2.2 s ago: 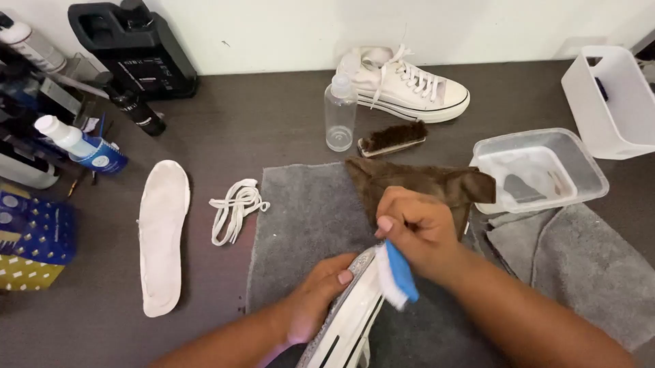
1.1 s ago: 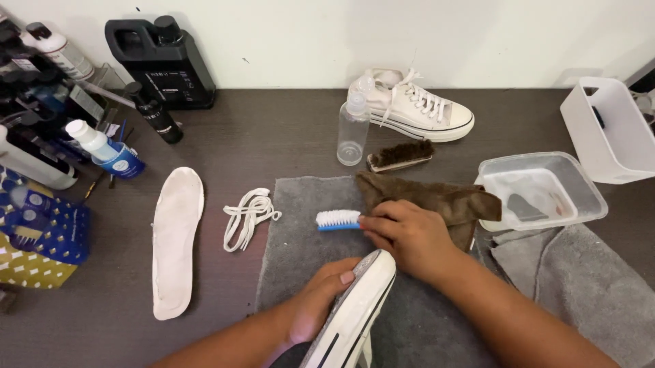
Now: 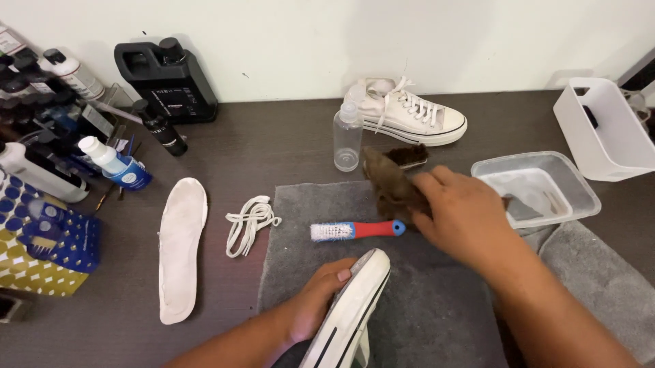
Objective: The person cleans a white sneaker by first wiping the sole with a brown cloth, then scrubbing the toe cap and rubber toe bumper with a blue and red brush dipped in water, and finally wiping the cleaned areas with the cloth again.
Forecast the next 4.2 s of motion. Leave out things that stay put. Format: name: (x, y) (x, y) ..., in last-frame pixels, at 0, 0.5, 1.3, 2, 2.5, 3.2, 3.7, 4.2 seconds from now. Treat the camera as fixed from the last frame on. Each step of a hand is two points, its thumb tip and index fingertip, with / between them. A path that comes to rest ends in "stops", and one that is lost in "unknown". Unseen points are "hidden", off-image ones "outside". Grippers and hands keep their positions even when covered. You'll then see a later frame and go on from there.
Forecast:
white sneaker without laces: (345, 320) (345, 321) (331, 335) (326, 351) (326, 351) (336, 333) (314, 354) (310, 352)
brown cloth: (401, 190) (368, 214) (348, 256) (348, 264) (343, 271) (349, 268) (349, 301) (348, 299)
left hand: (351, 270)/(355, 292) (351, 269)/(351, 289) (360, 265)/(381, 265) (377, 233)/(370, 242) (394, 234)/(373, 246) (375, 268)/(378, 260) (357, 260)/(365, 266) (349, 259)/(364, 270)
right hand: (417, 213)/(420, 187) (396, 235)/(383, 198) (356, 325)/(345, 289) (357, 338)/(328, 319) (360, 338)/(335, 326) (367, 310)/(350, 261) (377, 336)/(351, 306) (365, 351)/(337, 337)

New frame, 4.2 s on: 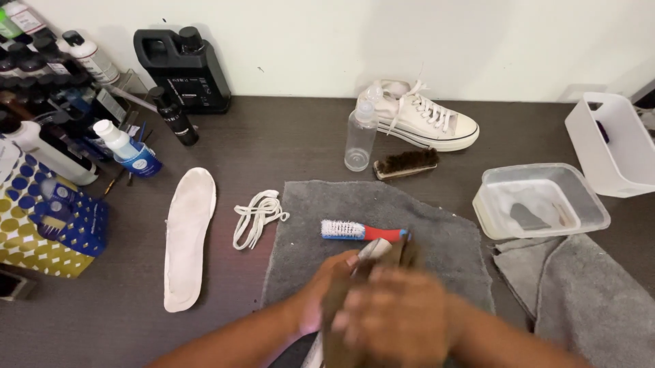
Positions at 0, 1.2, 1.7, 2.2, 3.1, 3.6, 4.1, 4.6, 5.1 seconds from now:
white sneaker without laces: (317, 348) (322, 346) (376, 258) (366, 288) (344, 334) (346, 338) (350, 321) (355, 325) (360, 307)
brown cloth: (363, 296) (372, 302) (366, 305) (363, 322) (367, 273) (388, 283) (385, 304) (427, 188) (425, 225)
left hand: (360, 258)/(374, 270) (362, 264)/(373, 265) (366, 264)/(373, 277) (362, 259)/(370, 272) (367, 265)/(388, 254) (361, 260)/(368, 277) (363, 258)/(372, 275) (357, 261)/(376, 272) (361, 255)/(364, 248)
right hand: (375, 349)/(348, 334) (384, 332)/(357, 302) (367, 344)/(340, 335) outside/(325, 365) (367, 300)/(356, 265) (397, 318)/(361, 268) (382, 333)/(395, 338) (425, 202)/(446, 179) (419, 227)/(423, 228)

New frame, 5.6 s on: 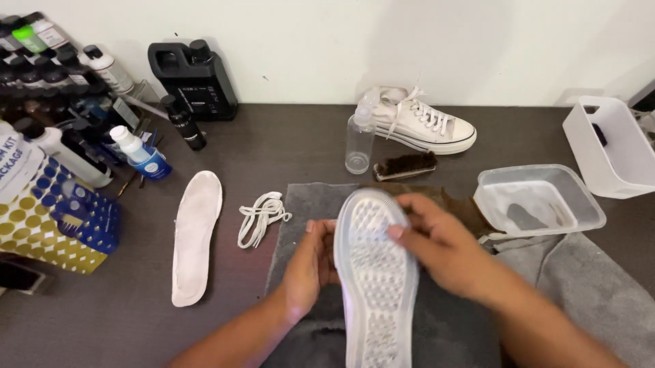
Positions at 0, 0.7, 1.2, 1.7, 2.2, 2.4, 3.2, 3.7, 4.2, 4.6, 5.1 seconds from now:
white sneaker without laces: (377, 286) (508, 212) (524, 197) (536, 200) (411, 274) (393, 278) (362, 287) (373, 294) (364, 311) (370, 263) (358, 285)
brown cloth: (435, 202) (435, 202) (435, 202) (435, 202) (435, 202) (435, 202) (421, 222) (407, 191) (370, 221) (360, 294) (422, 167)
left hand: (315, 225)/(351, 233) (355, 363)/(388, 296) (351, 338)/(351, 334) outside (365, 243)/(413, 235) (372, 260)/(407, 231) (348, 248)/(383, 247) (376, 250)/(389, 266) (391, 262)/(408, 248) (376, 239)/(371, 272) (355, 237)/(382, 257)
right hand: (393, 233)/(383, 215) (604, 147)/(567, 138) (626, 138)/(596, 171) (650, 149)/(597, 152) (455, 207)/(435, 185) (427, 210)/(414, 190) (417, 228)/(426, 189) (447, 217)/(419, 174) (395, 260)/(369, 244) (362, 330)/(339, 325) (455, 198)/(439, 162)

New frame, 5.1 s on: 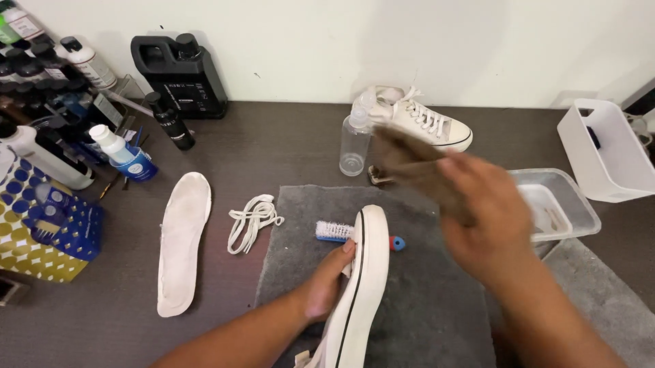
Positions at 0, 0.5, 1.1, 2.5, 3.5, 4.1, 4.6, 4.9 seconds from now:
white sneaker without laces: (355, 291) (355, 291) (356, 293) (366, 275) (373, 271) (423, 261) (421, 249) (397, 265)
blue and red brush: (350, 235) (344, 232) (349, 220) (606, 174) (566, 183) (592, 195) (591, 200) (584, 202)
brown cloth: (425, 172) (398, 206) (416, 203) stops
left hand: (352, 242)/(380, 262) (351, 243)/(378, 270) (353, 246)/(378, 270) (356, 242)/(391, 264) (364, 250)/(391, 272) (437, 209)/(447, 234) (435, 190)/(451, 216) (402, 205)/(422, 240)
right hand: (459, 204)/(443, 166) (381, 250)/(369, 227) (373, 239)/(364, 223) (592, 211)/(589, 196) (549, 214)/(549, 209) (560, 215)/(556, 213) (559, 215)/(556, 212) (554, 218)/(549, 214)

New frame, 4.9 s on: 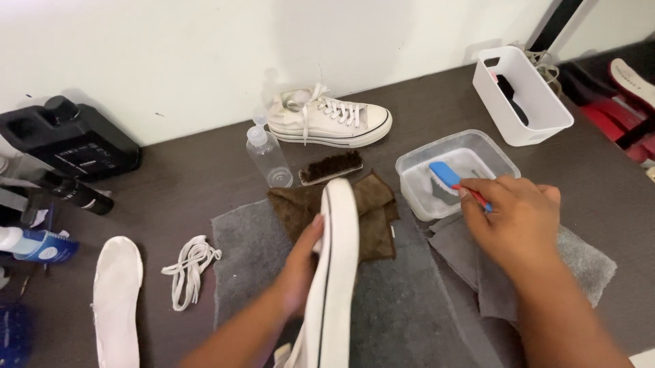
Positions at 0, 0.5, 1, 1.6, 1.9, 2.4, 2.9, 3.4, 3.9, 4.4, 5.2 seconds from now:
white sneaker without laces: (330, 281) (319, 296) (326, 289) (327, 288) stops
blue and red brush: (458, 186) (449, 191) stops
left hand: (320, 219)/(352, 247) (304, 259)/(334, 275) (313, 258)/(340, 270) (315, 260)/(342, 268) (317, 260)/(341, 268) stops
right hand: (467, 190)/(464, 186) (458, 192)/(455, 190) (453, 191)/(452, 186) stops

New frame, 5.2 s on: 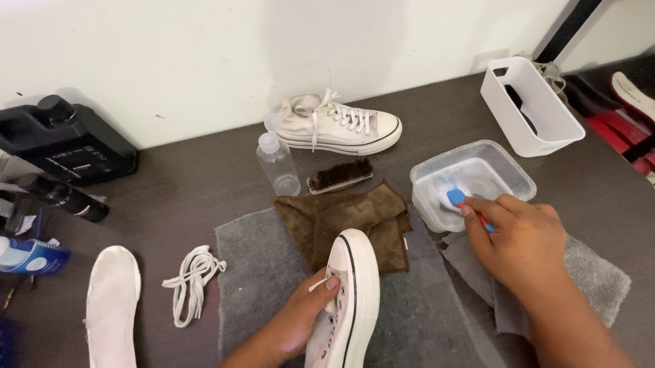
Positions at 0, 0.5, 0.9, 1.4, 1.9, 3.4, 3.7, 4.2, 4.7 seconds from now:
blue and red brush: (464, 204) (478, 196) (499, 189) (507, 181) (512, 179) (507, 186) stops
right hand: (469, 204)/(469, 200) (493, 204)/(486, 194) (530, 198)/(517, 186) (541, 195)/(525, 184) (527, 194)/(528, 179) (513, 197)/(513, 188) stops

